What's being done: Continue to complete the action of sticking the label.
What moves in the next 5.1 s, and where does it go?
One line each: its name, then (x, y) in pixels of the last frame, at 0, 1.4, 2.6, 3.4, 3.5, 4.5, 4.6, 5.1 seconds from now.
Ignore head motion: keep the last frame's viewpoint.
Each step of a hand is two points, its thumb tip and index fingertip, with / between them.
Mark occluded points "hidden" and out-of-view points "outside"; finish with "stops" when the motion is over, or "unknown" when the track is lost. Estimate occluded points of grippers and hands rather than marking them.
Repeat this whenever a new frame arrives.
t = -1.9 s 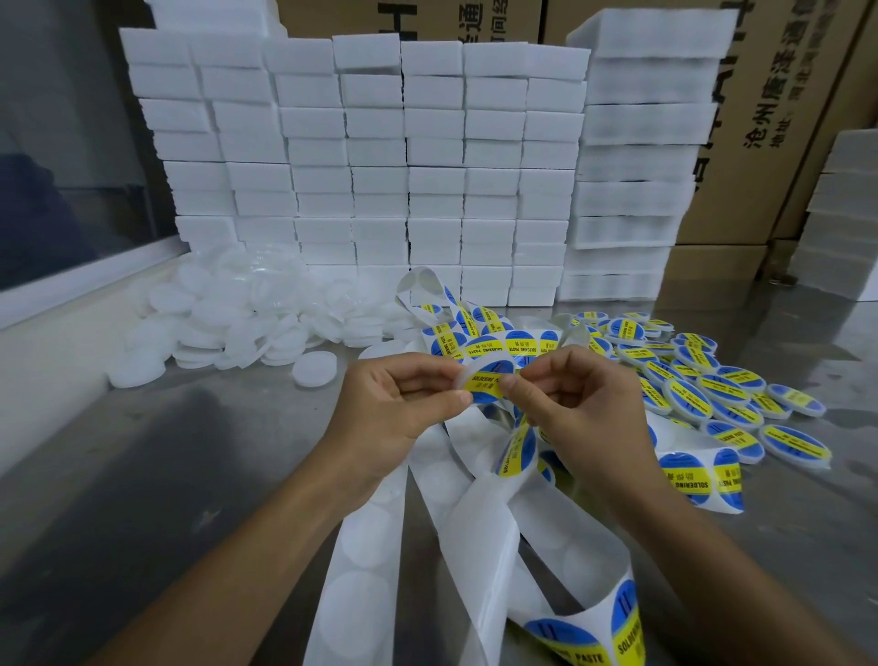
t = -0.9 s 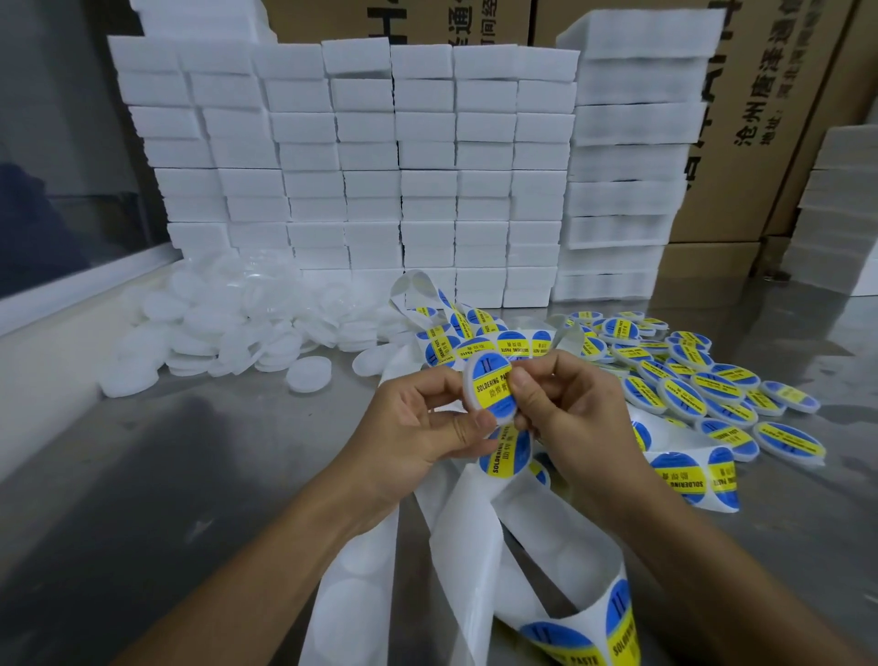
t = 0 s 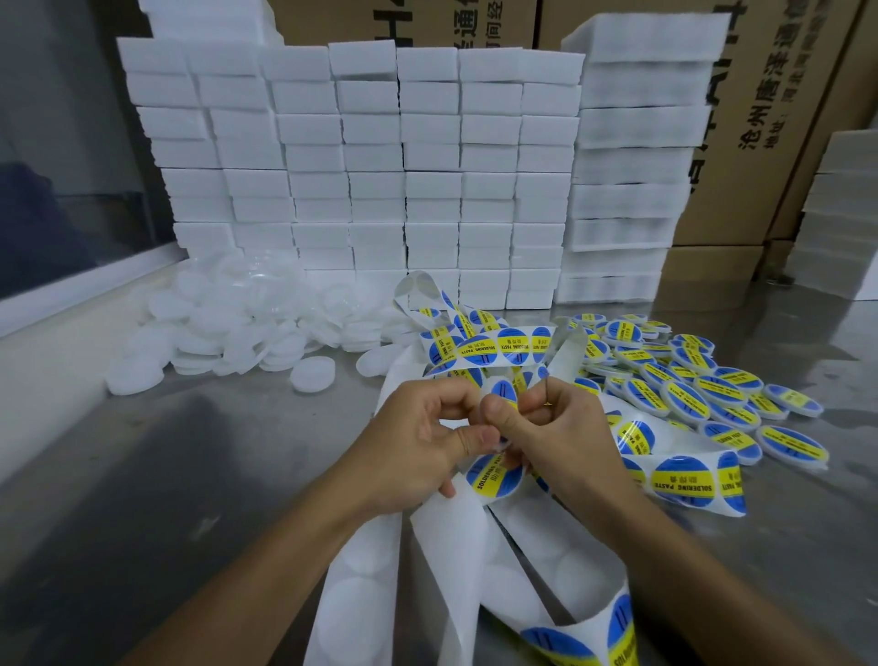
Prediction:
round white plastic lid: (499, 408) (482, 394) (611, 355) hidden hidden hidden hidden hidden
blue and yellow round sticker: (501, 405) (482, 394) (611, 355) hidden hidden hidden hidden hidden
blue and yellow round sticker: (494, 474) (494, 474) (488, 408) (479, 384) (477, 385) (488, 384) (493, 379) (510, 362)
long sticker backing strip: (456, 519) (456, 519) (445, 462) (433, 448) (431, 448) (452, 424) (456, 423) (458, 447)
left hand: (493, 432)/(490, 428) (455, 379)/(471, 369) (482, 438)/(484, 399) (461, 403)/(459, 367) (462, 399)/(453, 372) (453, 398)/(455, 388) (454, 401)/(456, 393) (458, 407)/(462, 411)
right hand: (488, 400)/(511, 413) (485, 398)/(474, 377) (627, 337)/(635, 337) (614, 347)/(604, 344) (572, 353)/(564, 355) (509, 385)/(505, 396) (513, 376)/(510, 386) (525, 364)/(533, 379)

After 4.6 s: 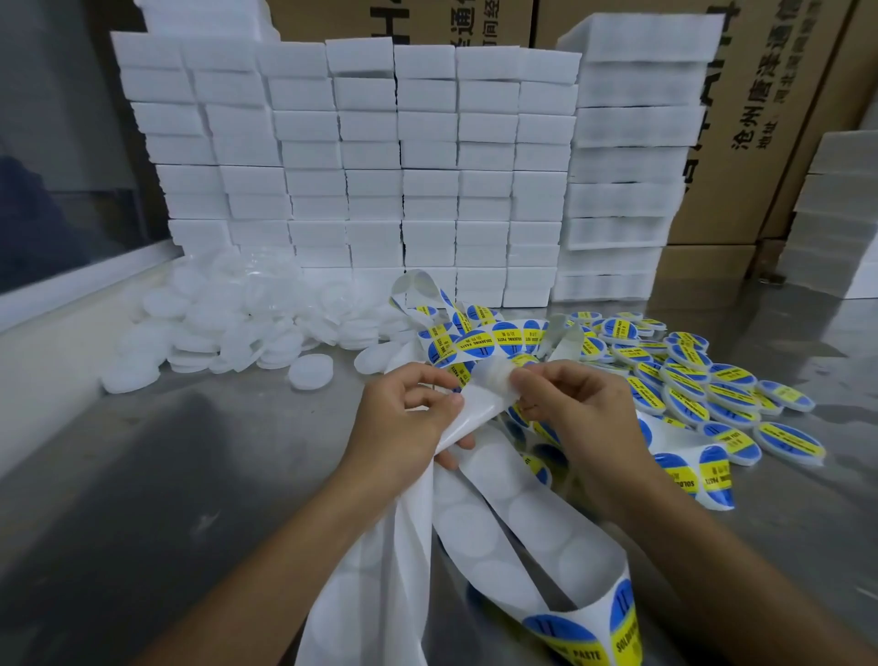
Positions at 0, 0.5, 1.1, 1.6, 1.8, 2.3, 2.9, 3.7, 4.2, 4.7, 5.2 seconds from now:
round white plastic lid: (310, 369) (310, 369) (310, 369) (320, 369) (322, 369) (315, 373) (453, 374) (474, 378) (463, 375) stops
blue and yellow round sticker: (494, 375) (511, 357) (506, 344) (496, 361) (492, 352) (493, 348) (504, 341) (522, 321) (524, 327) (475, 374) (469, 375)
long sticker backing strip: (457, 419) (459, 442) (480, 474) stops
left hand: (454, 397)/(456, 389) (457, 404)/(462, 407) (337, 402)/(314, 369) (325, 384)/(312, 379) (328, 380)/(312, 385) (322, 375)/(289, 368) (454, 402)/(425, 363) (442, 392)/(449, 368) (433, 398)/(441, 375) (436, 394)/(449, 370) (438, 391)/(447, 372)
right hand: (513, 372)/(509, 381) (524, 360)/(533, 375) (520, 366)/(527, 344) (516, 368)/(519, 341) (514, 369)/(513, 365) (508, 377)/(505, 367) (493, 384)/(517, 342) (497, 378)/(528, 333) (534, 347)/(539, 343) (504, 371)/(492, 369) (499, 374)/(488, 368)

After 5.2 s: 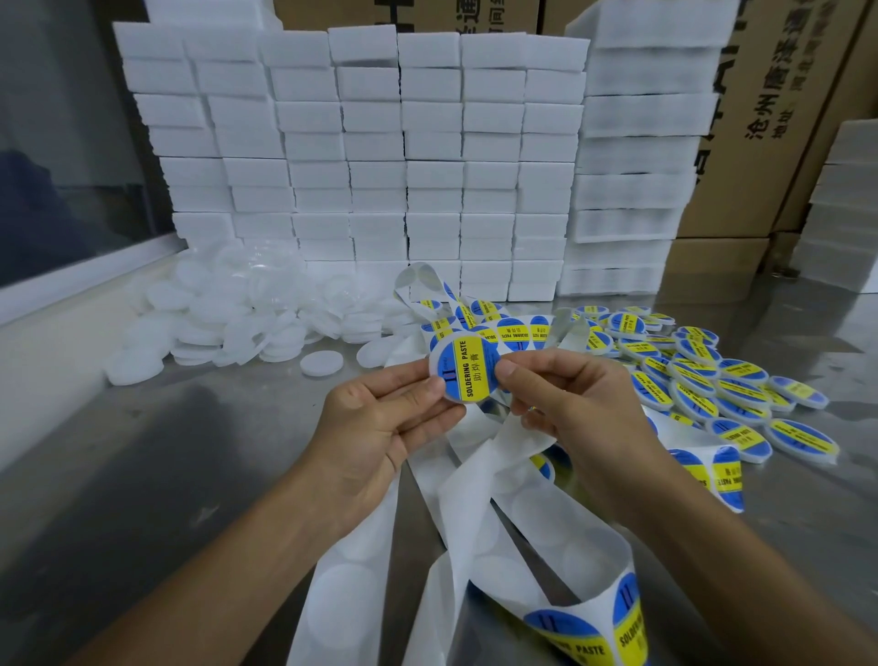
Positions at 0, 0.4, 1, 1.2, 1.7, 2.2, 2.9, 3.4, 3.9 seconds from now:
round white plastic lid: (462, 368) (462, 368) (464, 371) (462, 371) (459, 364) (465, 362) (476, 376) (480, 363) (480, 378)
left hand: (438, 384)/(449, 365) (441, 382)/(449, 364) (445, 382)/(448, 366) (444, 383)/(443, 365) (441, 381)/(438, 365) (445, 380)/(440, 363) (457, 391)/(453, 371) (454, 384)/(456, 362) (453, 392)/(458, 368)
right hand: (500, 367)/(489, 361) (499, 369)/(490, 361) (490, 373)/(487, 366) (489, 376)/(487, 370) (484, 381)/(483, 376) (497, 366)/(495, 368) (501, 369)/(504, 376) (477, 377)/(496, 333) (494, 366)/(494, 353)

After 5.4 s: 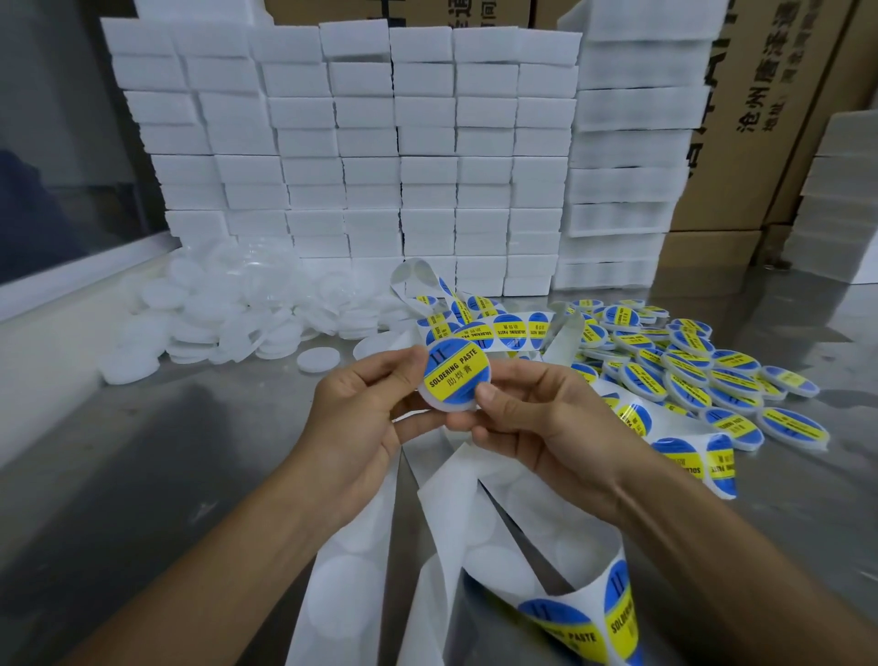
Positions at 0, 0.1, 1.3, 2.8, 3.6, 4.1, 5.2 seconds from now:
blue and yellow round sticker: hidden hidden (529, 404) (527, 401) (498, 353) (470, 360) (474, 369)
long sticker backing strip: (464, 474) (464, 474) (464, 474) (488, 438) (478, 415) (463, 417) (462, 432)
left hand: (423, 355)/(447, 361) (427, 361)/(445, 357) (433, 366)/(437, 350) (484, 451)/(483, 425) (487, 421)/(473, 425) (449, 397)/(452, 378) (469, 398)/(482, 384)
right hand: (476, 392)/(448, 377) (476, 394)/(455, 370) (452, 416)/(471, 343) (629, 358)/(633, 354) (513, 367)/(512, 335) (486, 389)/(478, 337) (478, 376)/(489, 384)

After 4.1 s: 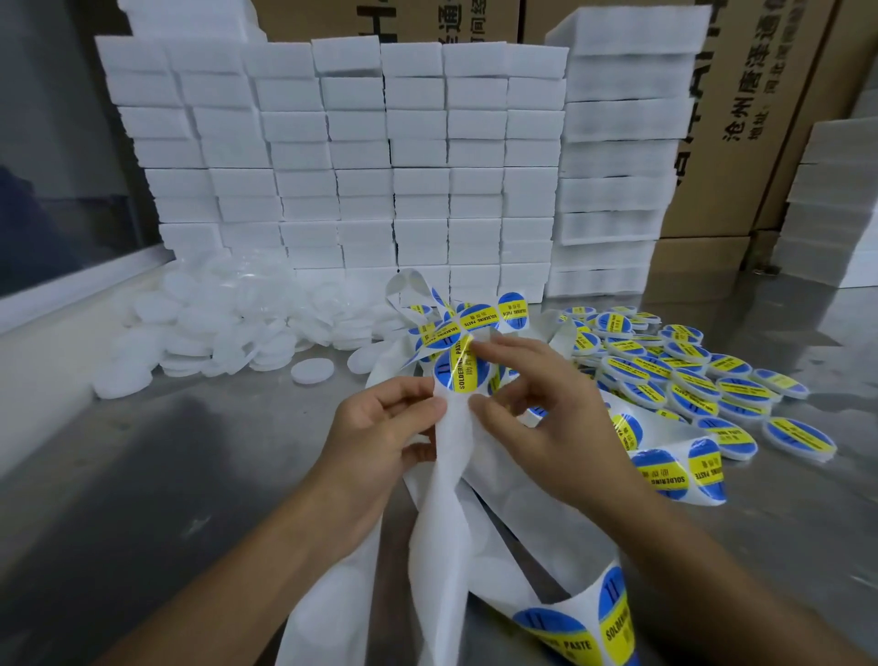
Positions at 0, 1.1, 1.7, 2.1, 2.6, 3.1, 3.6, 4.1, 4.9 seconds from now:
blue and yellow round sticker: (461, 371) (465, 379) (469, 380) (470, 380) (471, 380) (499, 367) (486, 364) (458, 365) (458, 382)
long sticker backing strip: (454, 428) (452, 444) (450, 432) (450, 425) (441, 422) (457, 426) (492, 481) stops
left hand: (441, 407)/(445, 389) (461, 409)/(473, 394) (441, 404)/(450, 404) (430, 399)/(458, 386) (429, 384)/(451, 378) (438, 407)/(451, 393) (434, 408)/(432, 408) (437, 393)/(440, 391) (438, 397)/(438, 394)
right hand: (478, 399)/(469, 348) (469, 387)/(481, 394) (483, 379)/(494, 391) (484, 379)/(488, 384) (474, 398)/(480, 396) (523, 351)/(520, 362) (512, 354)/(510, 350) (475, 392)/(478, 364) (476, 384)/(475, 364)

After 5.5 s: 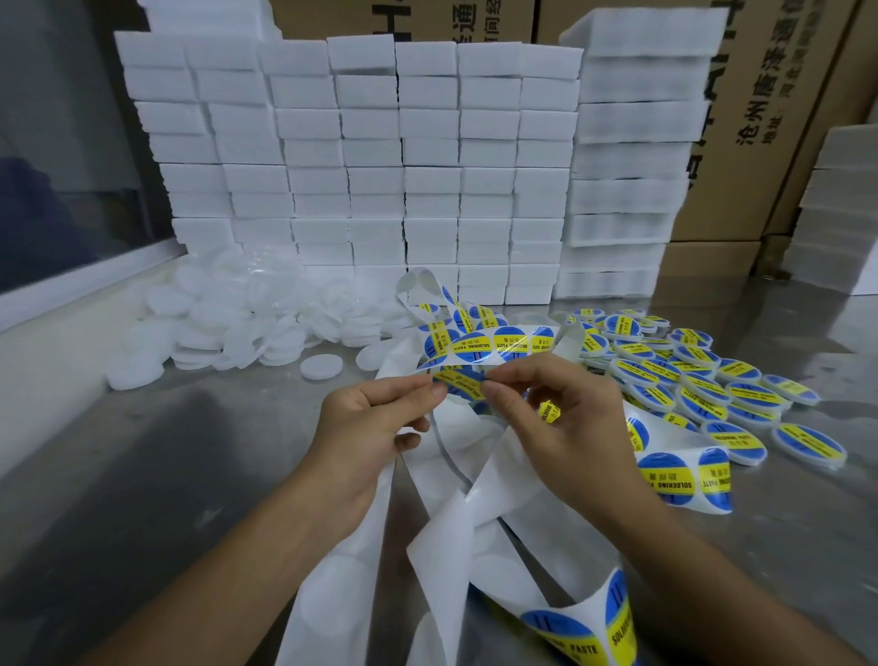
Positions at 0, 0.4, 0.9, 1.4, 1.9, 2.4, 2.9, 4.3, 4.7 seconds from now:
round white plastic lid: (321, 367) (321, 367) (328, 365) (330, 362) (436, 371) (470, 385) (468, 392) (450, 389) (448, 392)
blue and yellow round sticker: (462, 378) (486, 363) (484, 362) (489, 360) (510, 308) (506, 314) (497, 321) (455, 386) (455, 392)
left hand: (444, 392)/(441, 383) (336, 354)/(336, 350) (341, 369)/(317, 358) (346, 360)/(316, 352) (453, 398)/(420, 360) (470, 414)/(438, 358) (441, 412)/(444, 393) (433, 402)/(427, 389) (439, 407)/(426, 395)
right hand: (486, 387)/(483, 379) (504, 365)/(510, 358) (502, 364)/(507, 358) (507, 361)/(513, 359) (504, 353)/(519, 317) (494, 371)/(516, 323) (491, 374)/(509, 332) (478, 385)/(477, 383) (476, 392)/(477, 389)

